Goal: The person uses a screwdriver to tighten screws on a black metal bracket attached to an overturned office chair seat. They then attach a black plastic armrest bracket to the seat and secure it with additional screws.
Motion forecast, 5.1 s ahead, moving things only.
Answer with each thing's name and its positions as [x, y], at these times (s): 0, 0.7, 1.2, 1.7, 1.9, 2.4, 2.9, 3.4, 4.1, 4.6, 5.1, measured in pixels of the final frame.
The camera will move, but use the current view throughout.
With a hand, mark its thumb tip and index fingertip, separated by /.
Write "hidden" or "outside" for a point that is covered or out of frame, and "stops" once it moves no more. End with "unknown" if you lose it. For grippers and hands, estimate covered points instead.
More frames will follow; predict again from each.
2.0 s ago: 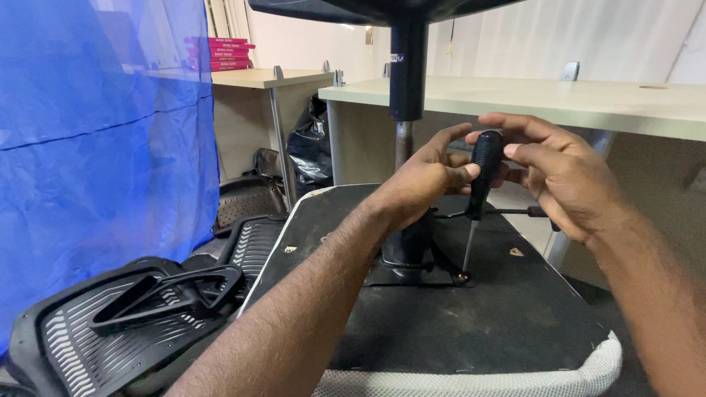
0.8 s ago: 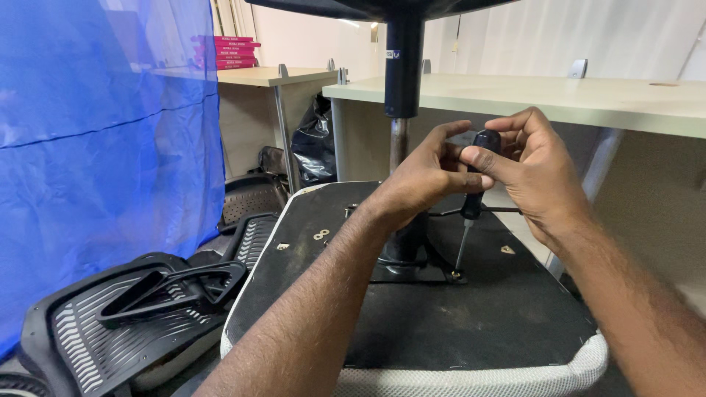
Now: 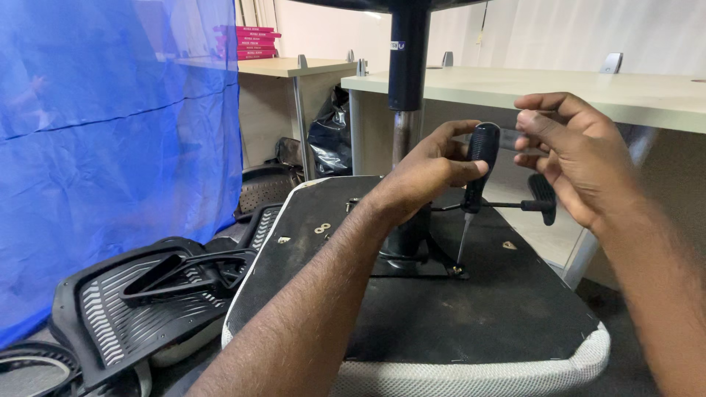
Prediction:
left hand: [483, 162]/[475, 126] [470, 156]/[474, 126] [475, 159]/[466, 120] [487, 174]/[468, 121] [489, 176]/[469, 122] [490, 178]/[472, 121] [488, 177]/[472, 126] [478, 166]/[480, 125] [470, 158]/[476, 128] [490, 167]/[469, 124] [490, 175]/[471, 125]
right hand: [522, 121]/[520, 111] [506, 139]/[489, 110] [492, 148]/[485, 126] [475, 150]/[489, 125] [473, 149]/[491, 126] [472, 147]/[490, 127] [503, 119]/[502, 120] [498, 127]/[492, 110] [502, 146]/[483, 120] [493, 142]/[491, 125] [475, 149]/[490, 127]

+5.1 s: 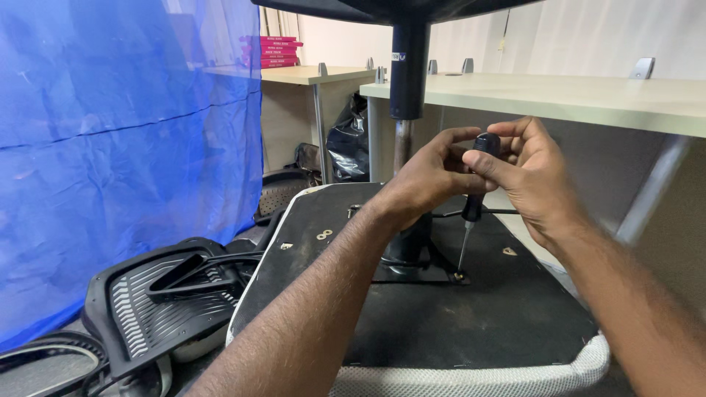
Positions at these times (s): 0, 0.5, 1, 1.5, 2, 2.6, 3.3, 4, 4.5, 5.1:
left hand: [489, 180]/[473, 131] [489, 174]/[472, 133] [474, 171]/[474, 136] [470, 178]/[474, 132] [485, 179]/[469, 128] [480, 180]/[467, 128] [471, 170]/[469, 134] [469, 164]/[477, 130] [470, 171]/[471, 133] [486, 178]/[469, 131]
right hand: [474, 155]/[491, 133] [485, 146]/[492, 134] [507, 140]/[497, 125] [491, 160]/[484, 135] [475, 161]/[482, 135] [469, 161]/[486, 138] [504, 134]/[511, 115] [497, 151]/[478, 131] [486, 158]/[481, 139] [474, 158]/[487, 140]

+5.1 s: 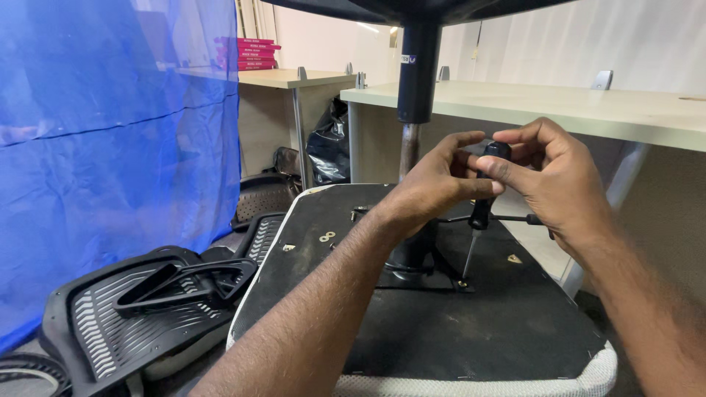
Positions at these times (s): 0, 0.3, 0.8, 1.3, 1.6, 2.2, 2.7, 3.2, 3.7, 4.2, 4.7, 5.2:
left hand: [501, 185]/[478, 137] [499, 183]/[476, 135] [495, 179]/[477, 140] [480, 172]/[481, 137] [476, 168]/[480, 137] [477, 177]/[481, 137] [491, 185]/[482, 134] [494, 185]/[473, 138] [481, 176]/[470, 141] [474, 173]/[475, 140] [481, 177]/[477, 141] [487, 187]/[471, 138]
right hand: [487, 164]/[498, 146] [486, 162]/[498, 144] [506, 140]/[504, 141] [521, 134]/[516, 128] [505, 150]/[494, 131] [494, 162]/[500, 142] [479, 166]/[490, 145] [485, 159]/[488, 144] [505, 150]/[490, 134] [504, 167]/[484, 142] [496, 166]/[486, 144] [474, 166]/[495, 148]

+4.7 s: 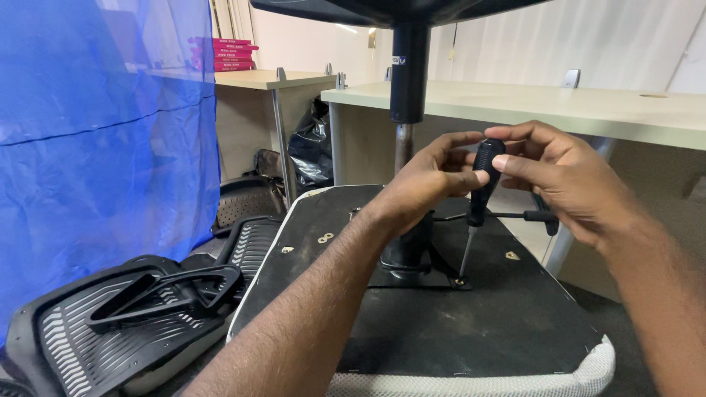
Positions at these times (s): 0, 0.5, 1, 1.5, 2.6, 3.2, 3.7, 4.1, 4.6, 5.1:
left hand: [485, 173]/[476, 138] [491, 183]/[470, 135] [491, 177]/[472, 157] [477, 177]/[473, 153] [482, 182]/[469, 134] [486, 183]/[466, 134] [490, 181]/[465, 135] [486, 180]/[463, 138] [483, 183]/[469, 136] [489, 185]/[472, 140]
right hand: [499, 162]/[488, 140] [477, 162]/[495, 144] [486, 153]/[491, 143] [515, 136]/[511, 121] [487, 166]/[490, 145] [471, 165]/[495, 147] [490, 151]/[490, 144] [500, 147]/[492, 135] [500, 157]/[477, 139] [491, 181]/[472, 149]

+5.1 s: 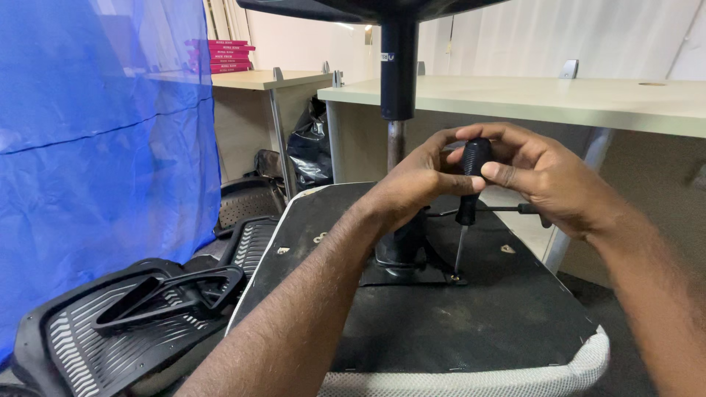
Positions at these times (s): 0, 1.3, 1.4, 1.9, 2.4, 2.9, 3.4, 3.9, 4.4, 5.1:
black-handled screwdriver: [468, 204] [469, 205] [470, 210] [473, 209] [474, 205] [473, 204] [475, 203] [470, 204] [479, 206] [495, 207]
left hand: [483, 179]/[467, 135] [494, 185]/[476, 147] [490, 190]/[470, 155] [489, 188]/[465, 161] [488, 185]/[461, 170] [500, 187]/[469, 170] [487, 209]/[465, 191] [485, 208]/[469, 189] [514, 195]/[473, 187] [522, 203]/[494, 185]
right hand: [486, 175]/[466, 144] [467, 168]/[467, 141] [465, 171]/[468, 145] [466, 168]/[481, 143] [467, 165]/[477, 143] [493, 164]/[464, 139] [494, 165]/[474, 143] [485, 169]/[469, 145] [481, 168]/[468, 149] [490, 105]/[482, 129]

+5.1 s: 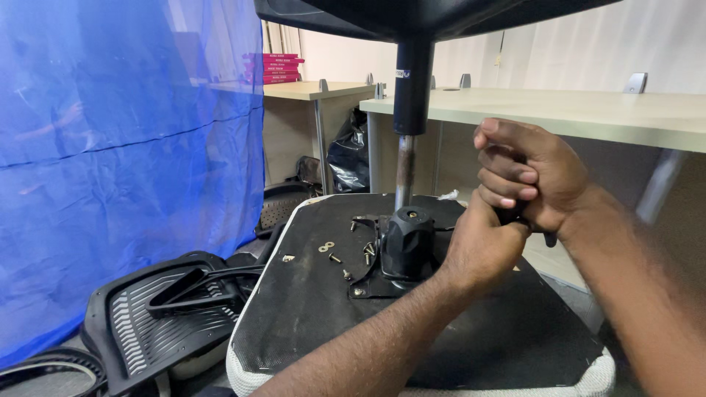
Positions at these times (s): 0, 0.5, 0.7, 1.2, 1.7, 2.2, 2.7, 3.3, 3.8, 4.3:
black-handled screwdriver: [499, 226] [497, 223] [497, 226] [499, 225] [486, 226] [474, 226] [425, 200] [352, 260] [346, 260] [364, 265]
left hand: [529, 225]/[504, 205] [526, 226]/[515, 207] [530, 221]/[520, 204] [531, 222]/[518, 207] [517, 230]/[512, 231] [500, 233]/[499, 232] [433, 215]/[438, 214] [340, 262]/[329, 246] [329, 246]/[316, 244] [211, 259]/[216, 267]
right hand: [493, 125]/[485, 148] [484, 120]/[481, 143] [482, 121]/[479, 142] [493, 119]/[489, 138] [473, 135]/[470, 153] [451, 150]/[450, 158] [393, 172]/[399, 184] [325, 230]/[340, 214] [323, 233]/[331, 215] [261, 211]/[264, 187]

